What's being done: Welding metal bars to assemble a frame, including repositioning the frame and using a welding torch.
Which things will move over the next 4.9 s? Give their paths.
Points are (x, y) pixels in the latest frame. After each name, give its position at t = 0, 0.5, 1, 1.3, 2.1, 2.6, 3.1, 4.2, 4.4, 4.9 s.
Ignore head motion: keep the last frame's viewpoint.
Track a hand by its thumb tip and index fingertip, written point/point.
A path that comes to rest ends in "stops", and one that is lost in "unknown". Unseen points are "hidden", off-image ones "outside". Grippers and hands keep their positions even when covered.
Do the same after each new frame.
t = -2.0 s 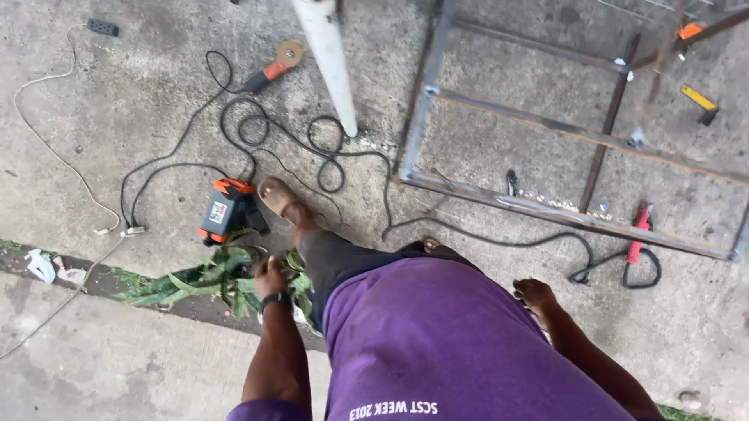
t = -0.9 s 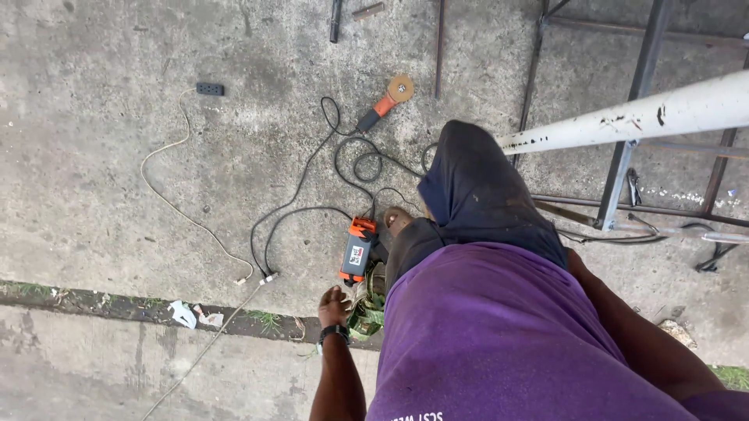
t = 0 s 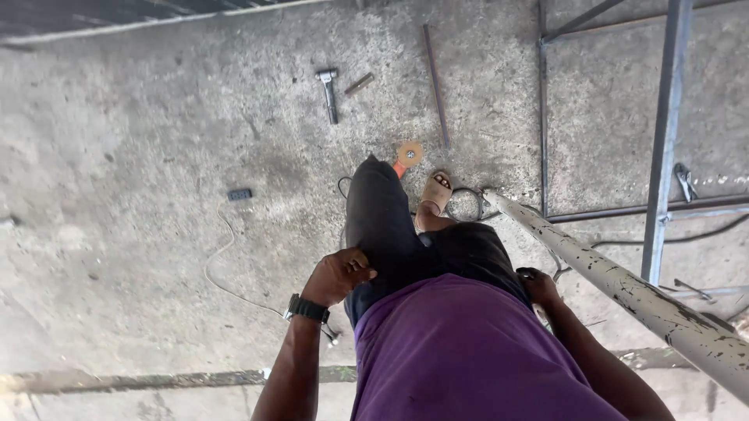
rusty steel angle bar: (437, 87) (437, 87) (431, 93) (429, 94) (428, 234) (422, 316) (500, 363) outside outside outside
left hand: (375, 271)/(368, 267) (343, 210)/(338, 211) (368, 133)/(365, 120) (359, 116)/(355, 110) (358, 129)/(359, 127) (464, 178)/(474, 166) (598, 302)/(640, 273) (602, 272)/(574, 253) (595, 270)/(569, 260) (576, 315)/(562, 300)
right hand: (515, 271)/(515, 266) (479, 207)/(478, 208) (443, 131)/(442, 133) (439, 127)/(444, 127) (418, 229)/(418, 233) (417, 315)/(409, 317) (492, 393)/(488, 393) outside outside outside

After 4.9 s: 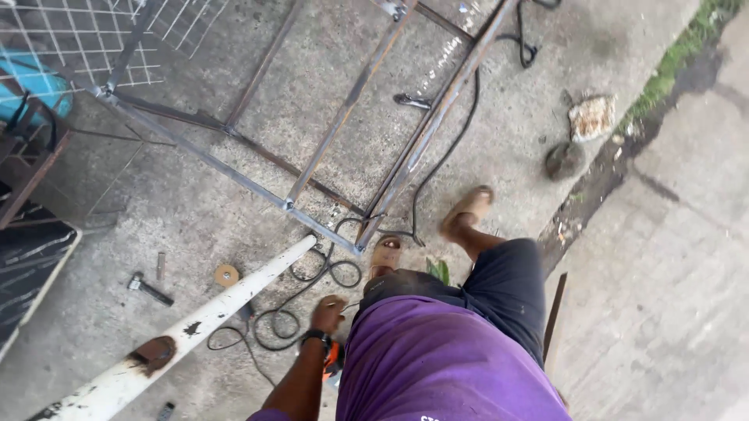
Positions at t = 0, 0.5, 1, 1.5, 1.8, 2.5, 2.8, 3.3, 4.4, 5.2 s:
rusty steel angle bar: (554, 318) (672, 222) (698, 165) (651, 144) (696, 3) outside outside outside outside outside
left hand: (348, 297)/(340, 291) (483, 215)/(473, 220) (501, 193)/(490, 201) (469, 189)/(462, 191) (448, 144)/(442, 140) (444, 127)/(429, 130) (443, 94)/(430, 106) (431, 88)/(427, 101) (425, 79)/(427, 96) (425, 82)/(428, 96)
right hand: (548, 392)/(554, 384) (692, 265)/(690, 263) (740, 203)/(723, 201) outside (694, 65)/(694, 72) outside outside outside outside outside

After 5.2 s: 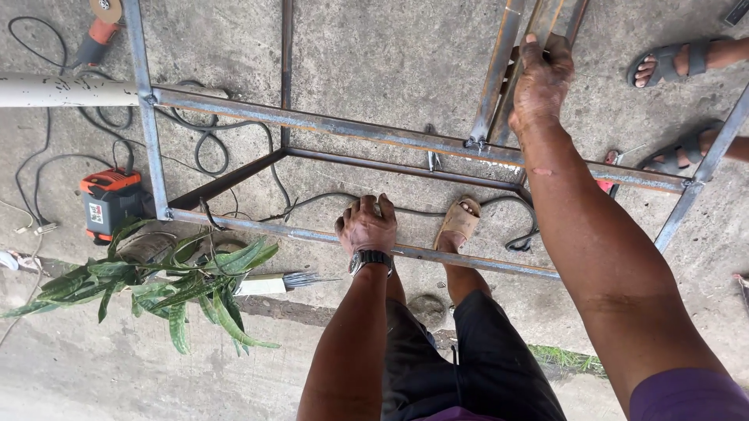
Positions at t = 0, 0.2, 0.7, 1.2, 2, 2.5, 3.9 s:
right hand: (530, 36)/(529, 37) (524, 36)/(523, 41) (525, 34)/(520, 36) (521, 35)/(517, 39) (518, 35)/(516, 43) stops

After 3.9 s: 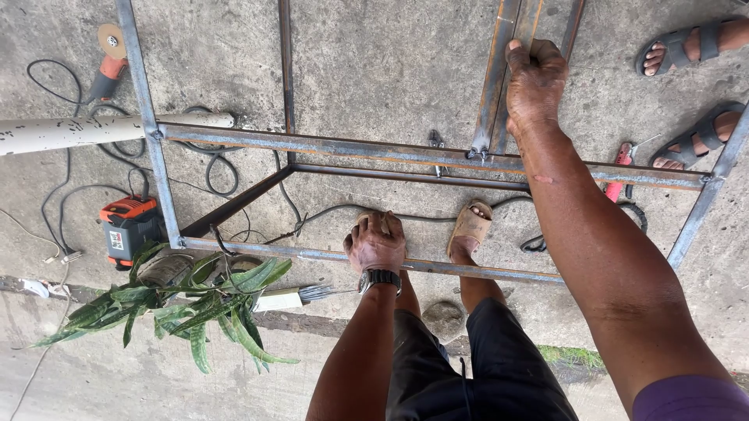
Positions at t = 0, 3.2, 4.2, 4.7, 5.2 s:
rusty steel angle bar: (527, 26) hidden (545, 12) (545, 22) (543, 22)

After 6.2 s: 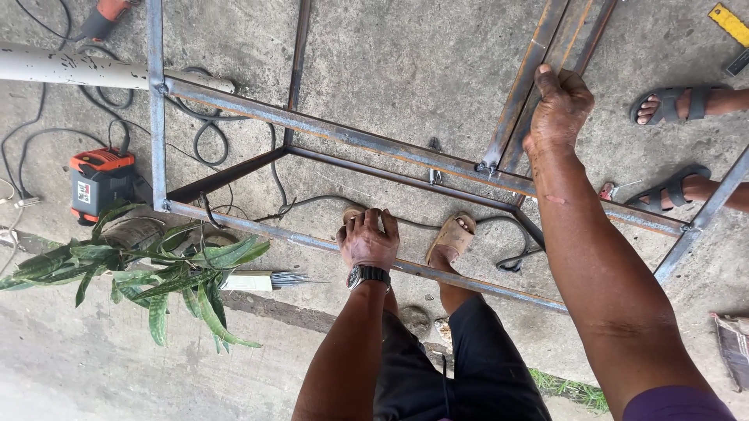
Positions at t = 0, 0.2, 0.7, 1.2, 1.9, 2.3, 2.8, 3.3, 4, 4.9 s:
rusty steel angle bar: (568, 44) (566, 46) (566, 40) (563, 41) (571, 11) (575, 32) (574, 34) (569, 95) (592, 42) (568, 46)
right hand: (541, 67)/(555, 97) (541, 67)/(555, 97) (540, 68)/(550, 94) (536, 67)/(538, 85) (538, 68)/(542, 81) (543, 71)/(555, 92) (544, 69)/(555, 98) (577, 72)/(578, 73) (566, 97)/(555, 108) (553, 61)/(553, 69)

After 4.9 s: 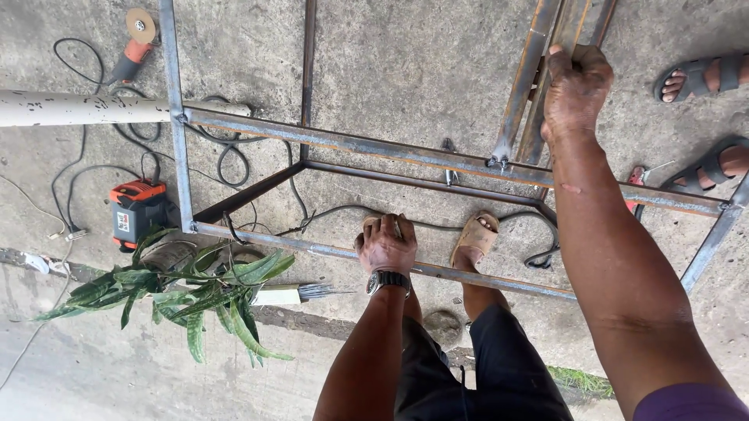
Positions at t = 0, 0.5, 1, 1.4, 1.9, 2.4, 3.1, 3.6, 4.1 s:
rusty steel angle bar: (568, 29) (563, 35) (560, 36) (560, 38) (561, 38) (561, 37) (559, 43) stops
right hand: (554, 46)/(555, 54) (547, 53)/(550, 62) (544, 55)/(544, 61) (543, 55)/(543, 62) (545, 56)/(545, 61) (544, 56)/(544, 64) stops

